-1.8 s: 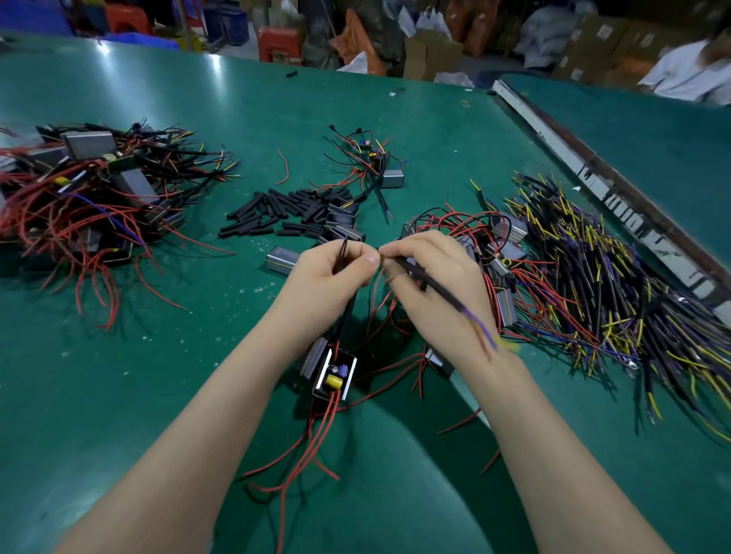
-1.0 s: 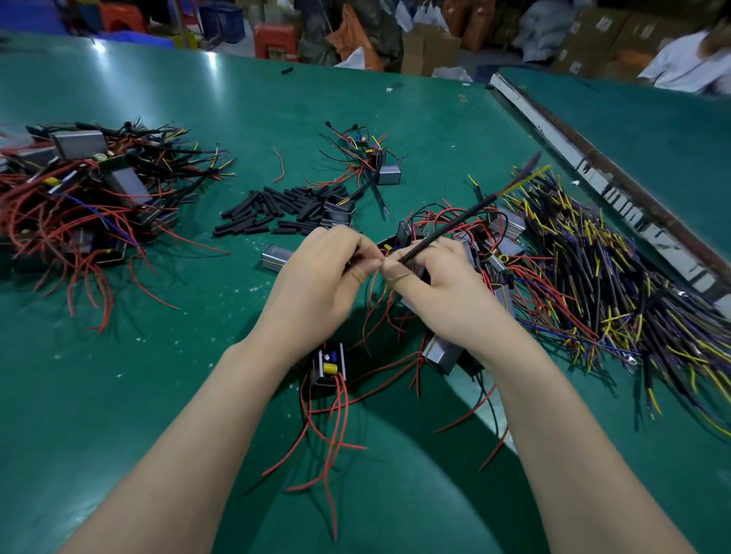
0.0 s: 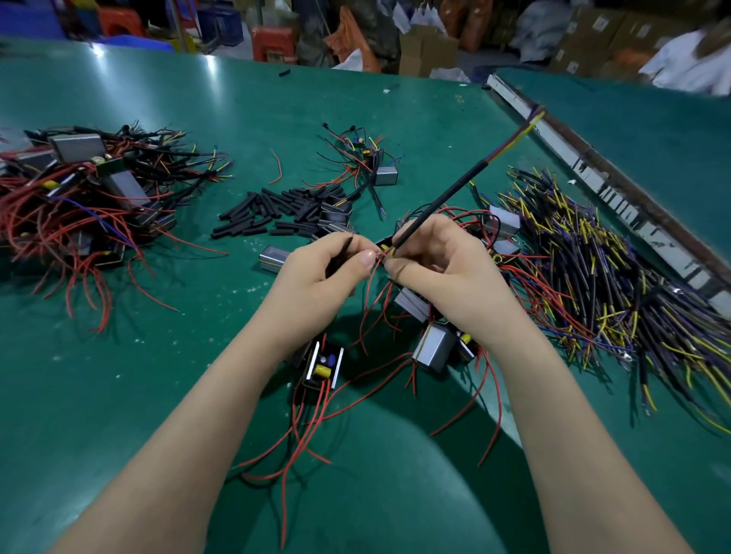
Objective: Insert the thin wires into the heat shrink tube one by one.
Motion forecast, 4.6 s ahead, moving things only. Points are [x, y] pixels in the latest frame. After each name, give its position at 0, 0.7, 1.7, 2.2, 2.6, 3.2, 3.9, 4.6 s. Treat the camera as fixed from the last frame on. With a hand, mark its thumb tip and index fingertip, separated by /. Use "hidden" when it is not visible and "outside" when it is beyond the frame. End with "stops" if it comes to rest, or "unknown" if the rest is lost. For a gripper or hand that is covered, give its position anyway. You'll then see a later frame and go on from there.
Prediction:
black cable with yellow and purple wires: [451, 192] [463, 199] [467, 299] [458, 255] [435, 305] [447, 281] [446, 292] [454, 245]
pair of silver driver modules with red wires and black sleeves: [321, 364] [312, 366] [299, 391] [305, 373] [290, 367] [282, 368] [277, 367] [315, 371]
left hand: [370, 252]/[381, 261] [382, 245]/[389, 267] [373, 279]/[365, 287] [370, 261]/[370, 273] [363, 270]/[357, 277] [360, 280]/[357, 284] [374, 285]/[360, 288] [359, 251]/[360, 263]
right hand: [385, 264]/[392, 249] [380, 256]/[381, 248] [373, 291]/[374, 280] [371, 256]/[378, 265] [368, 276]/[367, 267] [372, 282]/[361, 274] [368, 288]/[364, 283] [371, 251]/[374, 260]

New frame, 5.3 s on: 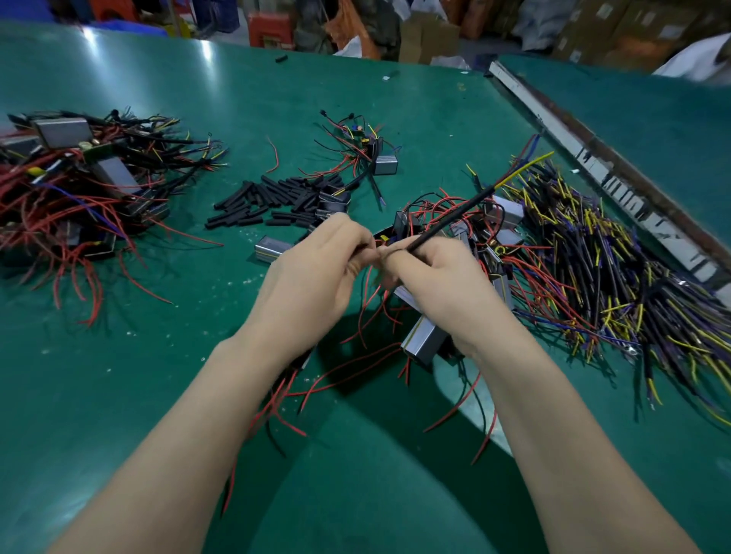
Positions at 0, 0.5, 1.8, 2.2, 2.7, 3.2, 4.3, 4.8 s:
black cable with yellow and purple wires: [459, 211] [509, 194] [486, 193] [485, 200] [476, 209] [474, 204] [458, 213] [461, 214]
pair of silver driver modules with red wires and black sleeves: [299, 360] [341, 328] hidden hidden hidden hidden hidden [277, 332]
left hand: [372, 247]/[367, 247] [385, 270]/[378, 246] [379, 245]/[375, 237] [379, 248]/[373, 241] [380, 243]/[370, 231] [380, 241]/[370, 245] [361, 238]/[368, 233] [343, 246]/[341, 265]
right hand: [382, 250]/[383, 276] [417, 208]/[417, 205] [404, 207]/[396, 213] [410, 202]/[414, 208] [407, 209]/[413, 211] [409, 216]/[415, 211] [394, 227]/[401, 219] [396, 226]/[402, 221]

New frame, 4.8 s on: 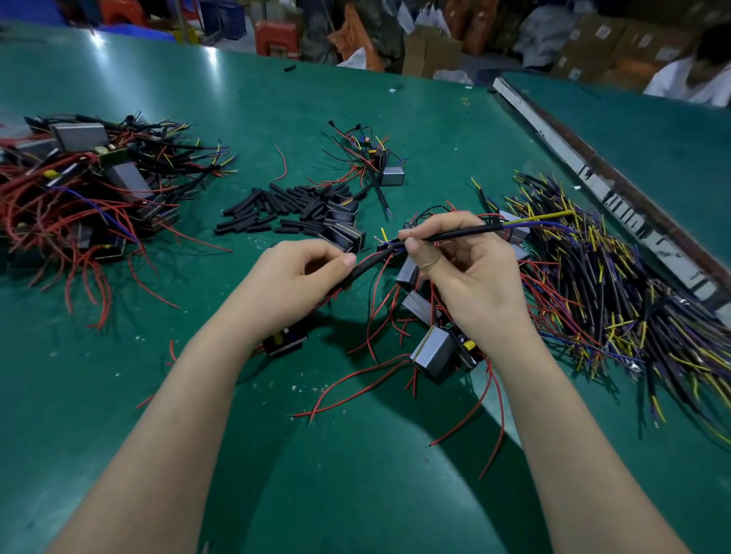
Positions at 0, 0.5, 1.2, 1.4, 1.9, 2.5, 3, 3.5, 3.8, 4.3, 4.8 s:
black cable with yellow and purple wires: [474, 230] [486, 226] [484, 226] [483, 226] [479, 223] [474, 231] [460, 264] [468, 237] [474, 237] [459, 250] [457, 246]
pair of silver driver modules with red wires and black sleeves: [286, 340] [297, 336] [298, 341] [296, 341] [295, 341] [291, 347] hidden hidden hidden [262, 317] [272, 358]
left hand: [353, 256]/[351, 275] [352, 268]/[347, 280] [370, 245]/[374, 249] [370, 247]/[375, 248] [370, 249]/[375, 249] [369, 241]/[375, 243] [369, 254]/[373, 261] [371, 256]/[378, 258] [369, 248]/[375, 250] [367, 252]/[371, 256] [370, 276]/[374, 283]
right hand: [408, 239]/[415, 234] [418, 232]/[423, 226] [414, 232]/[419, 225] [411, 230]/[417, 225] [409, 234]/[415, 229] [399, 244]/[406, 235] [387, 264]/[379, 259] [390, 259]/[386, 255] [389, 253]/[380, 249] [387, 268]/[382, 262] [382, 277]/[378, 278]

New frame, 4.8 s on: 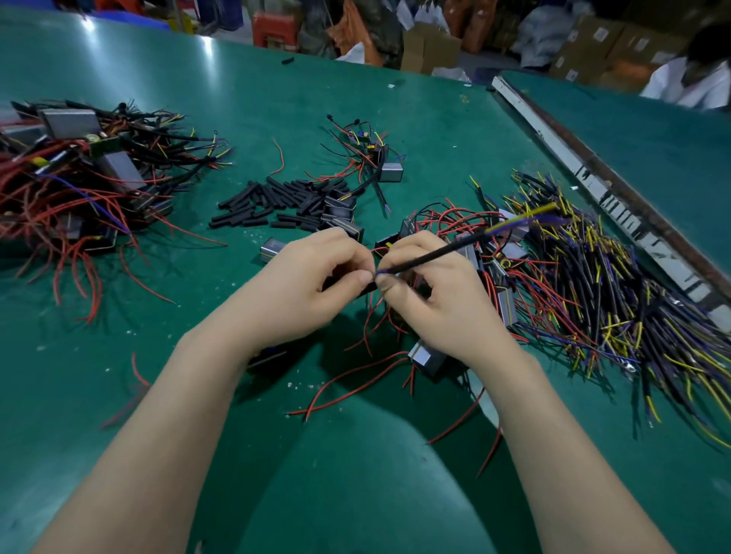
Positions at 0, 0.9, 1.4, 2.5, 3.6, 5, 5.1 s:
black cable with yellow and purple wires: [457, 244] [458, 197] [465, 203] [459, 207] [493, 196] [499, 185] [506, 185]
pair of silver driver modules with red wires and black sleeves: [268, 354] [305, 351] [305, 355] [265, 351] [316, 357] [327, 342] [326, 344]
left hand: [368, 273]/[372, 280] [385, 256]/[394, 253] [389, 244]/[390, 251] [366, 236]/[366, 244] [378, 237]/[390, 264] [384, 266]/[376, 274] [394, 258]/[387, 260]
right hand: [380, 274]/[376, 275] [404, 229]/[384, 256] [397, 230]/[393, 248] [386, 247]/[379, 259] [414, 232]/[402, 241] [420, 219]/[412, 240] [416, 223]/[407, 232]

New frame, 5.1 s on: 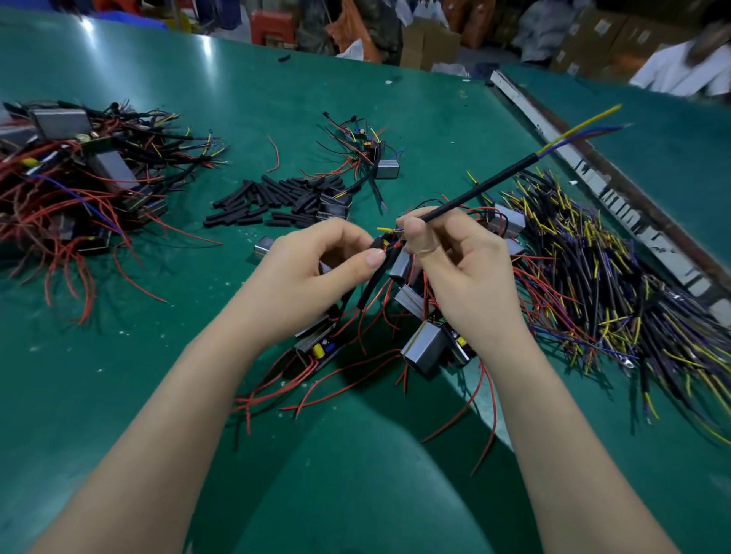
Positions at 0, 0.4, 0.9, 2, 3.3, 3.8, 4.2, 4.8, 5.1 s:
black cable with yellow and purple wires: [497, 179] [502, 203] [472, 175] [439, 199] [469, 167] [480, 167] [476, 165] [456, 177] [461, 182]
pair of silver driver modules with red wires and black sleeves: [316, 343] [307, 337] hidden [306, 362] [292, 345] [293, 330] [288, 332] [286, 340] [284, 338]
left hand: [385, 255]/[378, 258] [391, 247]/[380, 248] [385, 247]/[379, 247] [380, 284]/[390, 297] [388, 251]/[373, 244] [380, 251]/[383, 240] [381, 253]/[380, 235] [382, 252]/[381, 240] [358, 250]/[365, 286]
right hand: [407, 219]/[398, 228] [403, 224]/[388, 217] [418, 206]/[402, 206] [423, 222]/[438, 181] [418, 221]/[432, 192] [422, 216]/[443, 189] [417, 220]/[435, 193] [400, 233]/[414, 207] [403, 232]/[417, 210]

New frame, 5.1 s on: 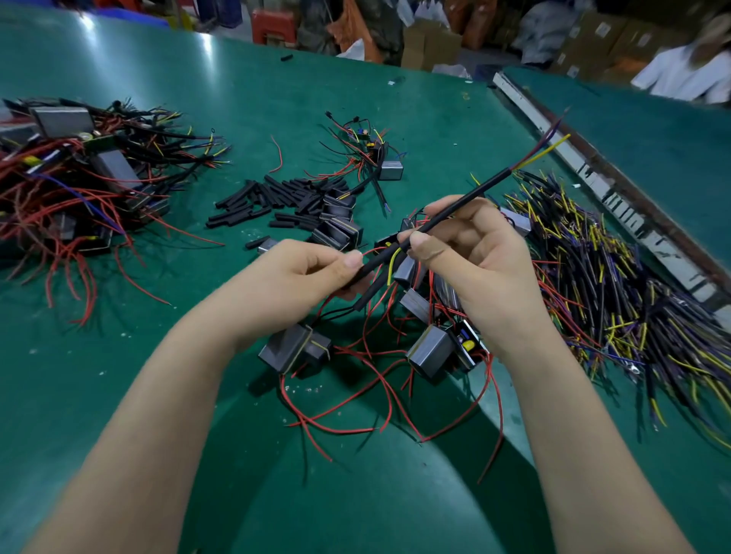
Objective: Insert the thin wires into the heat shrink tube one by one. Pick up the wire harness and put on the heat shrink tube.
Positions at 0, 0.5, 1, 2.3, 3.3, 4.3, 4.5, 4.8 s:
black cable with yellow and purple wires: [477, 191] [477, 195] [395, 116] [172, 129] stops
pair of silver driver modules with red wires and black sleeves: [295, 347] [295, 348] [257, 316] [14, 138] [18, 123] stops
single silver driver module with red wires: hidden hidden hidden hidden [476, 268] [476, 268] [469, 272] [535, 207]
left hand: [365, 255]/[371, 291] [374, 266]/[377, 289] [309, 219]/[326, 241] [112, 103]/[82, 109] [414, 251]/[426, 224] [381, 248]/[388, 233] [393, 240]/[401, 229] [395, 237]/[403, 216]
right hand: [411, 237]/[425, 215] [409, 235]/[426, 216] [391, 245]/[420, 194] [242, 180]/[234, 178] [583, 222]/[569, 208] [452, 234]/[434, 239] [461, 245]/[452, 239] [469, 147]/[471, 145]

